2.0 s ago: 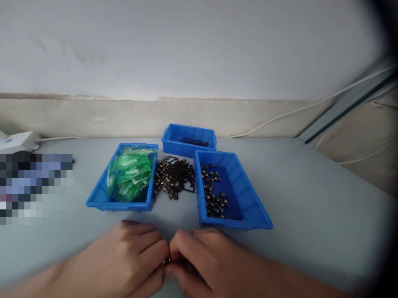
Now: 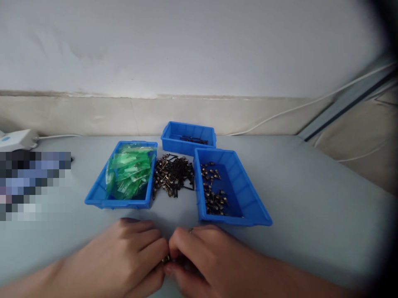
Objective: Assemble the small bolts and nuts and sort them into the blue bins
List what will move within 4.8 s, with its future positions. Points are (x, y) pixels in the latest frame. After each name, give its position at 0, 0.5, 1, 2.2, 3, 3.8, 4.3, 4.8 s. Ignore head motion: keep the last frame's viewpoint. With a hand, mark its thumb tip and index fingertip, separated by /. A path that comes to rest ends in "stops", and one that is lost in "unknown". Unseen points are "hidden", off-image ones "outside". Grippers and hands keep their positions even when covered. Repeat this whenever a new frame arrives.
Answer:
right hand: (172, 270)/(182, 271) (173, 268)/(182, 273) (173, 269)/(182, 271) (172, 262)/(180, 266) (168, 273)/(182, 274) (173, 268)/(181, 275) (171, 264)/(173, 264) (171, 268)/(173, 268)

